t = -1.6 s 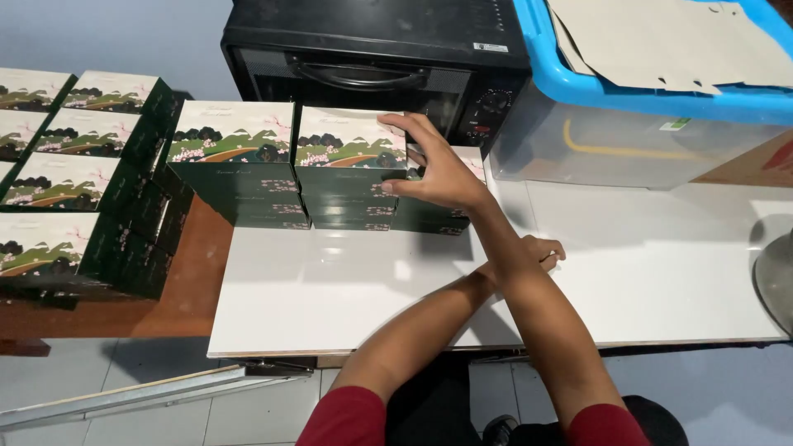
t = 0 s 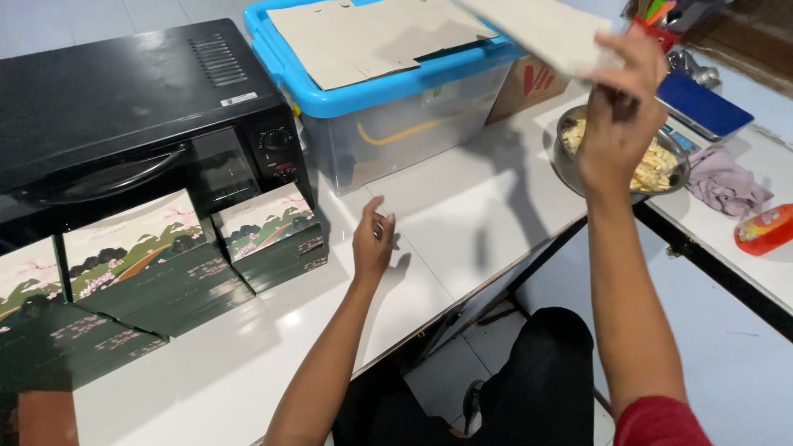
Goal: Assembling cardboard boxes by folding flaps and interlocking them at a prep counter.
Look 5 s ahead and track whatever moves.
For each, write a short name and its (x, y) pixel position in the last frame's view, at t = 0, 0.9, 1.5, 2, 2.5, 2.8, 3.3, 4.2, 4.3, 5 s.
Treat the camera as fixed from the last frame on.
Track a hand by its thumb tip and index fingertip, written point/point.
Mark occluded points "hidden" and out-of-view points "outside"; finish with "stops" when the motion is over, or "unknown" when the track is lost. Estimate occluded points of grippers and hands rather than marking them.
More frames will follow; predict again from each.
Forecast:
green printed cardboard box blank: (545, 27) (475, 221) (475, 218) (481, 217) (477, 224) (470, 225) (465, 223) (473, 226) (470, 224) (459, 230)
left hand: (392, 218)/(382, 202) (426, 253)/(423, 221) (417, 246)/(414, 216) (428, 247)/(432, 229) (433, 250)/(420, 258) (425, 249)/(437, 224) (444, 265)/(448, 243) (418, 271)/(439, 254) (416, 254)/(424, 248) (422, 250)/(422, 232)
right hand: (588, 73)/(576, 78) (615, 291)/(637, 278) unknown

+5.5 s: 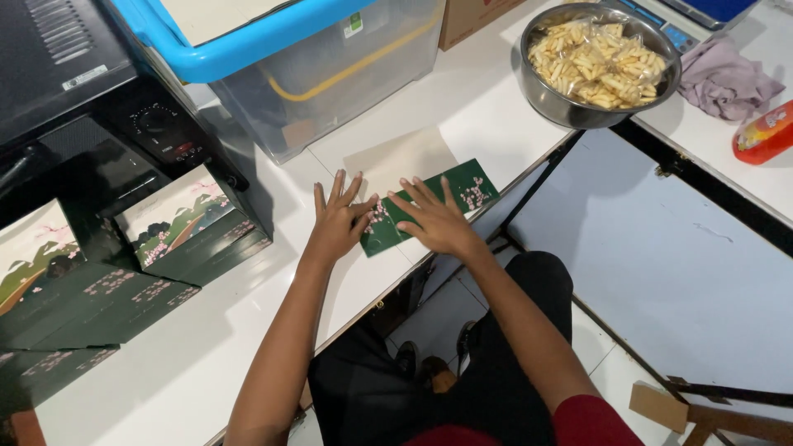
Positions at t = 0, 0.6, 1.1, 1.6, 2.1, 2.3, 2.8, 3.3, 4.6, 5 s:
green printed cardboard box blank: (414, 187) (416, 202) (430, 217) (439, 202) (445, 190) (443, 178) (443, 178) (432, 187) stops
left hand: (374, 215)/(378, 199) (362, 199)/(369, 195) (381, 232)/(389, 218) (405, 282)/(412, 226) (404, 241)/(392, 253) (402, 228)/(387, 242) (400, 235)/(415, 221) (397, 229)/(397, 237) (398, 217)/(398, 196) (396, 213)/(392, 188)
right hand: (395, 224)/(389, 196) (393, 249)/(398, 207) (469, 211)/(459, 200) (465, 167)/(464, 162) (451, 161)/(448, 148) (420, 263)/(416, 215) (452, 250)/(432, 237) (489, 222)/(493, 192) (436, 223)/(458, 189) (405, 249)/(413, 209)

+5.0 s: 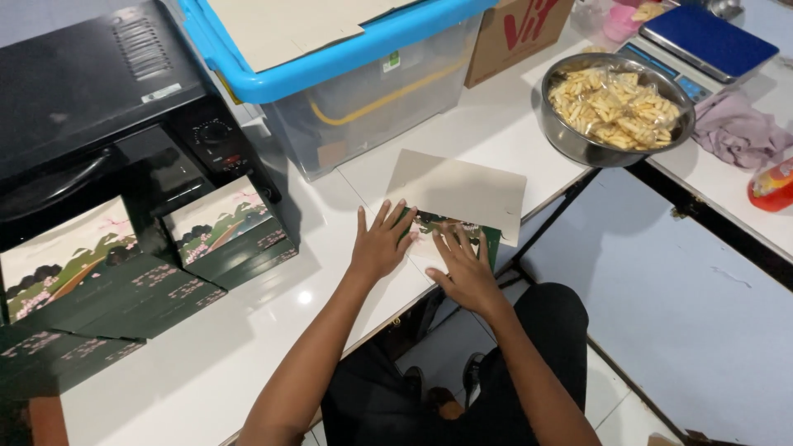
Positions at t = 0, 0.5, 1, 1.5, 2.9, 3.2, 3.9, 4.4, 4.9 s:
green printed cardboard box blank: (454, 209) (454, 208) (457, 209) (447, 215) (459, 196) stops
left hand: (417, 234)/(415, 210) (428, 246)/(416, 212) (400, 216)/(390, 190) (373, 203)/(375, 206) (416, 269)/(418, 254) (406, 249)/(413, 225) (413, 258)/(415, 228) (409, 247)/(412, 223) (408, 237)/(413, 217)
right hand: (424, 268)/(434, 231) (450, 256)/(466, 221) (468, 251)/(481, 212) (415, 305)/(413, 264) (429, 267)/(427, 242) (434, 264)/(429, 250) (431, 252)/(432, 247) (421, 245)/(416, 247) (417, 265)/(424, 236)

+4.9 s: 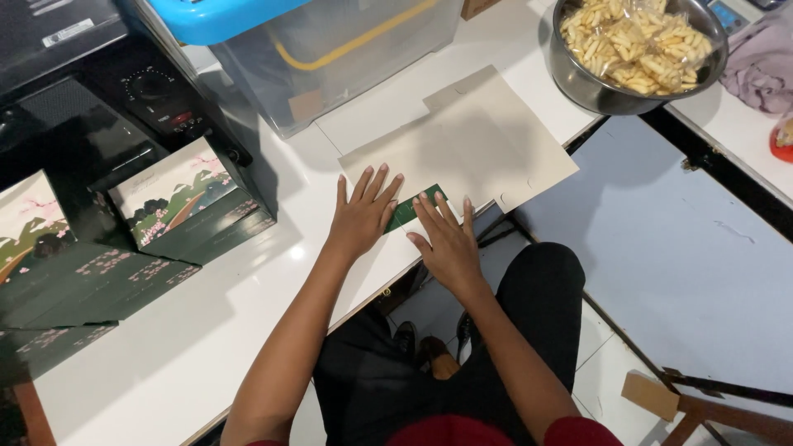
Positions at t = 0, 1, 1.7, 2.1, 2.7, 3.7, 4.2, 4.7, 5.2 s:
green printed cardboard box blank: (458, 154) (457, 157) (452, 154) (453, 153) (450, 167) (447, 165) (439, 168) stops
left hand: (397, 202)/(402, 178) (408, 221)/(441, 209) (435, 225)/(434, 214) (446, 237)/(451, 200) (446, 236)/(454, 200) (445, 229)/(448, 203) (467, 220)/(474, 190) stops
right hand: (407, 233)/(414, 200) (473, 234)/(454, 201) (455, 183)/(460, 166) (455, 200)/(451, 185) (506, 211)/(481, 195) (444, 212)/(452, 176) (521, 206)/(498, 177) (499, 162)/(507, 141) (483, 170)/(491, 143)

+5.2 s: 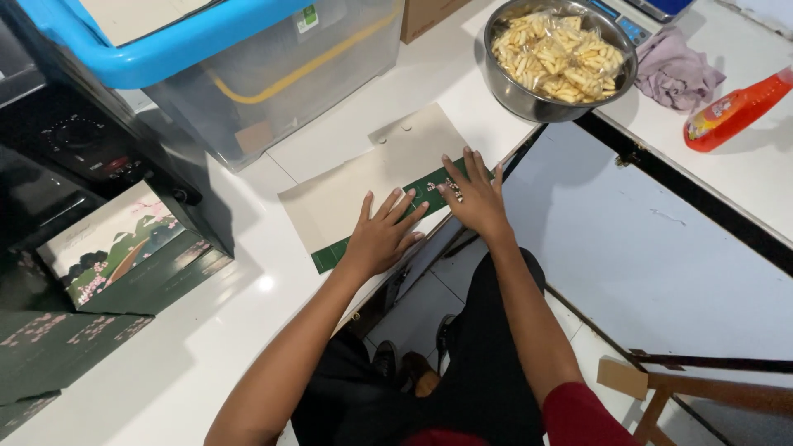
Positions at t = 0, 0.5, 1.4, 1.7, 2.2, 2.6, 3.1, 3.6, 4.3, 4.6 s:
green printed cardboard box blank: (389, 188) (385, 200) (373, 208) (368, 208) (362, 213) (362, 212) (362, 213) (360, 214) stops
left hand: (424, 234)/(428, 204) (412, 254)/(424, 223) (400, 162)/(394, 137) (397, 158)/(381, 139) (403, 156)/(385, 129) (403, 156)/(390, 137) (427, 194)/(392, 121) (425, 183)/(423, 165) (390, 168)/(381, 127) (407, 176)/(413, 143)
right hand: (437, 185)/(442, 158) (418, 210)/(418, 179) (408, 218)/(409, 201) (425, 178)/(423, 165) (399, 134)/(392, 121) (400, 119)/(401, 117) (435, 105)/(433, 126) (432, 160)/(433, 138) (431, 173)/(428, 151) (436, 174)/(428, 154)

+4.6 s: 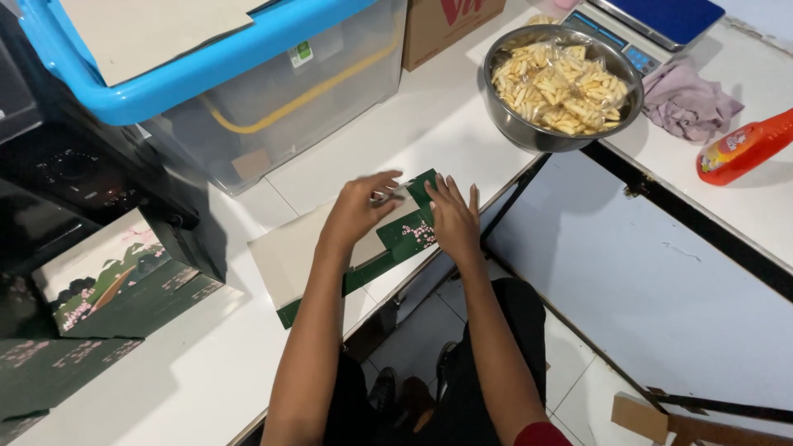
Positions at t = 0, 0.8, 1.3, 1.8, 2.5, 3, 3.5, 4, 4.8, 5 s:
left hand: (398, 206)/(404, 174) (414, 226)/(410, 190) (395, 216)/(381, 183) (337, 226)/(326, 204) (345, 232)/(343, 200) (384, 271)/(352, 226) (382, 263)/(353, 222) (373, 267)/(343, 208) (310, 241)/(310, 225) (333, 250)/(328, 223)
right hand: (431, 203)/(424, 183) (406, 205)/(423, 181) (393, 204)/(408, 177) (369, 225)/(378, 192) (358, 250)/(348, 228) (363, 221)/(359, 199) (358, 228)/(359, 200) (355, 259)/(344, 228) (352, 246)/(352, 215) (357, 242)/(355, 211)

